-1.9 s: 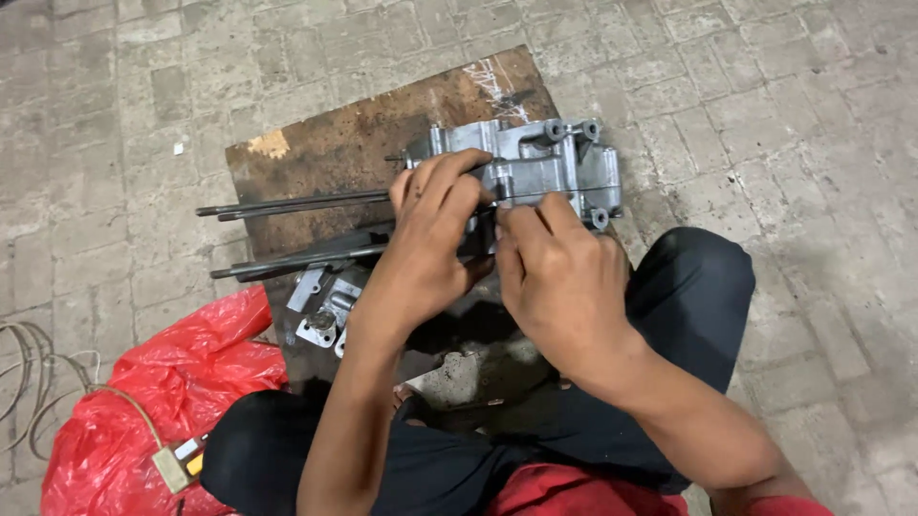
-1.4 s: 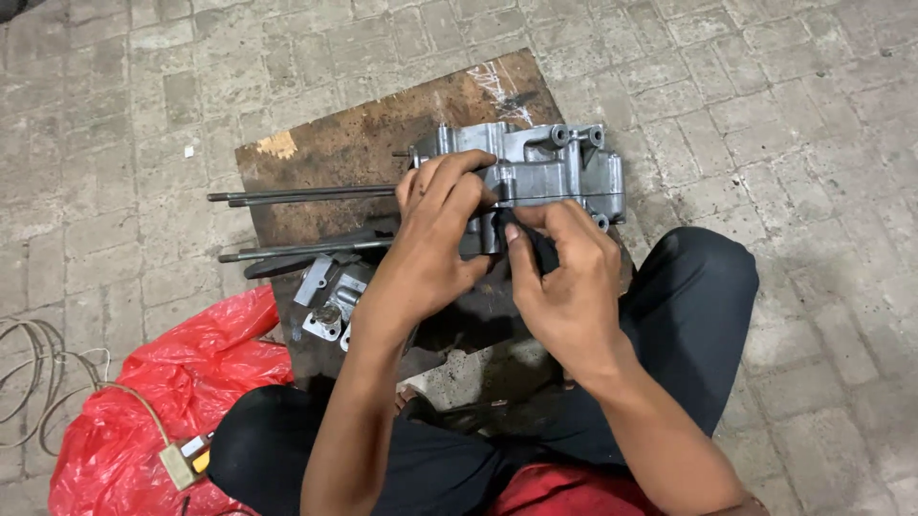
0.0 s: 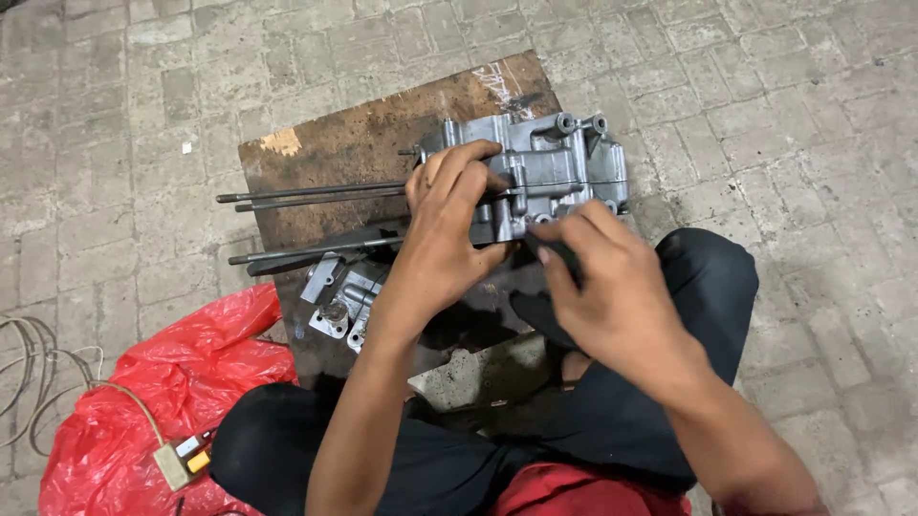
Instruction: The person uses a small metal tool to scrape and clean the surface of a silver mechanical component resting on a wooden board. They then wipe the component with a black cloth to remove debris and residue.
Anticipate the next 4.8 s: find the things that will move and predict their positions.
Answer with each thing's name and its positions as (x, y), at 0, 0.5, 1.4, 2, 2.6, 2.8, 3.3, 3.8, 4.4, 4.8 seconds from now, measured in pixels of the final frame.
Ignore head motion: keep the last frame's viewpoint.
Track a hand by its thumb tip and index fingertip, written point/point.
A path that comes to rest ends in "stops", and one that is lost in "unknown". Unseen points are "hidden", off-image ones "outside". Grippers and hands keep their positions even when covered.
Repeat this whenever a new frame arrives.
silver engine crankcase with long studs: (519, 182) (529, 183) (549, 201) (554, 194) (532, 197) (536, 211) stops
black cloth: (556, 254) (651, 285) (662, 247) (642, 237) (608, 253) (652, 236) (635, 235) (628, 275) (653, 281) (616, 275)
left hand: (499, 251)/(499, 196) (511, 251)/(498, 190) (560, 280)/(538, 185) (548, 268)/(540, 227) (538, 225)/(533, 173) (525, 230)/(530, 169) (481, 206)/(512, 176) (529, 209)/(555, 180) (549, 274)/(539, 170) (523, 275)/(539, 171)
right hand: (550, 260)/(534, 235) (629, 290)/(631, 271) (643, 243)/(645, 224) (621, 251)/(611, 242) (613, 267)/(603, 254) (640, 250)/(626, 232) (610, 252)/(606, 234) (600, 278)/(607, 261) (619, 283)/(625, 262) (552, 263)/(549, 258)

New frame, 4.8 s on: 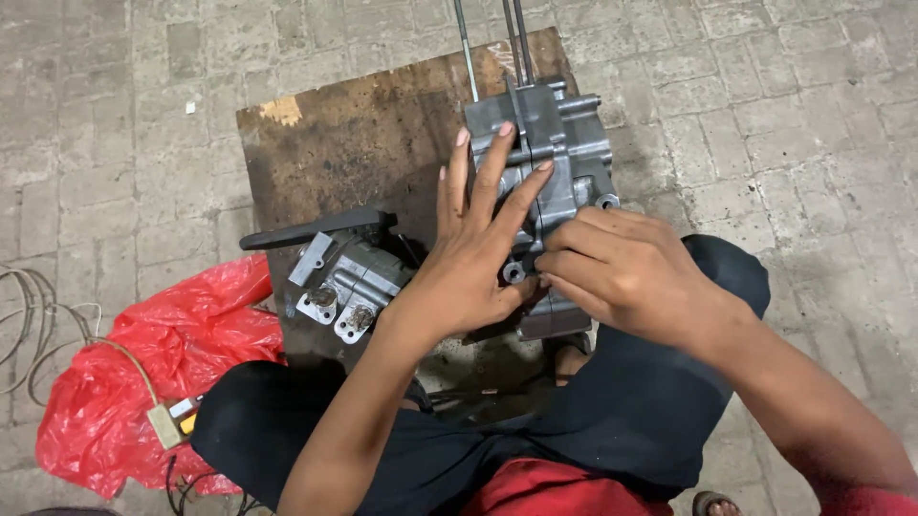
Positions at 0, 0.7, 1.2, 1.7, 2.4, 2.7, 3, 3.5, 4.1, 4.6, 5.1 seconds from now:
black cloth: (619, 286) (553, 268) hidden hidden hidden hidden hidden hidden hidden hidden (634, 263)
left hand: (521, 274)/(548, 166) (532, 274)/(546, 169) (527, 276)/(545, 170) (534, 275)/(543, 170) (538, 271)/(538, 162) (522, 272)/(539, 167) (538, 270)/(537, 165) (520, 270)/(544, 171) (525, 272)/(545, 177) (522, 271)/(541, 178) (556, 289)/(545, 187)
right hand: (551, 269)/(549, 264) (564, 266)/(564, 260) (554, 264)/(559, 262) (548, 267)/(549, 261) (554, 271)/(551, 264) (572, 261)/(580, 261) (556, 261)/(548, 258) (571, 263)/(573, 259) (555, 251)/(562, 256) (563, 260)/(566, 261) (590, 258)/(603, 248)

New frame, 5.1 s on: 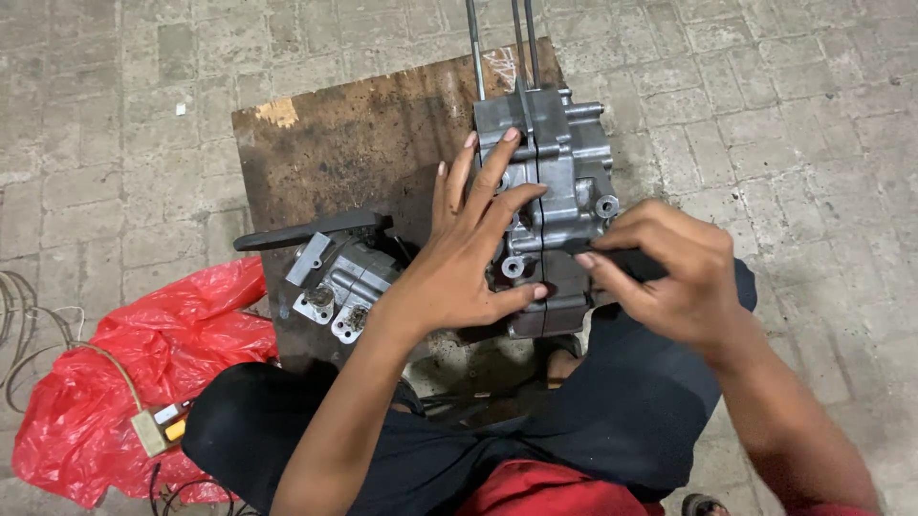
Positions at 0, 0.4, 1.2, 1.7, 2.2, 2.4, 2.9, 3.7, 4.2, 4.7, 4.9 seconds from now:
black cloth: (628, 264) (613, 248) (615, 270) (607, 282) (610, 281) (651, 230) (613, 177) (610, 190) (606, 181) (637, 162) (700, 144)
left hand: (552, 289)/(541, 190) (566, 273)/(552, 205) (562, 272)/(572, 257) (561, 263)/(559, 253) (559, 264)/(559, 248) (557, 269)/(548, 174) (551, 269)/(540, 170) (546, 271)/(538, 179) stops
right hand: (586, 259)/(599, 249) (591, 254)/(601, 245) (587, 295)/(588, 244) (573, 280)/(569, 251) (578, 275)/(583, 265) (619, 231)/(627, 219) (615, 185)/(597, 170) (611, 215)/(609, 214) (607, 210)/(593, 205) (628, 192)/(603, 184) (672, 163)/(665, 141)

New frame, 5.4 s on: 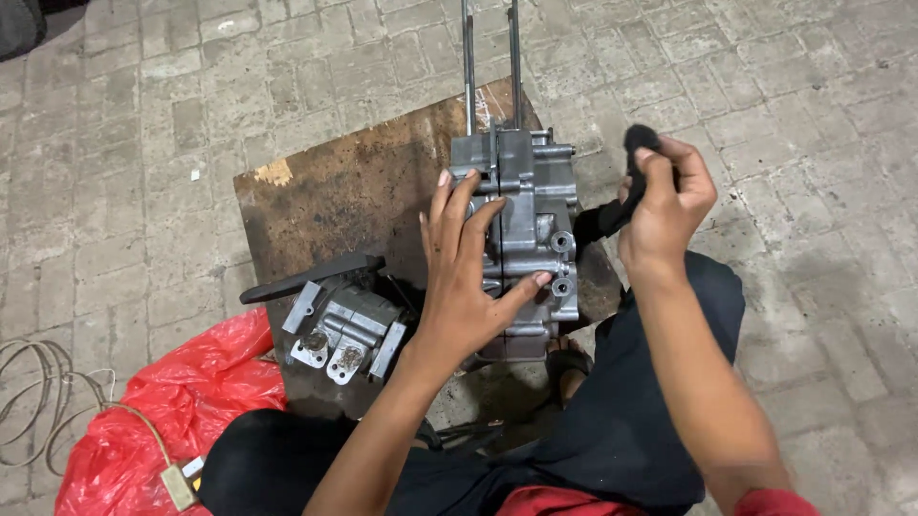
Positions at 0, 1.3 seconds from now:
black cloth: (641, 163) (600, 178)
left hand: (554, 276)/(505, 201) (520, 337)/(540, 217)
right hand: (647, 157)/(652, 147) (594, 181)/(593, 171)

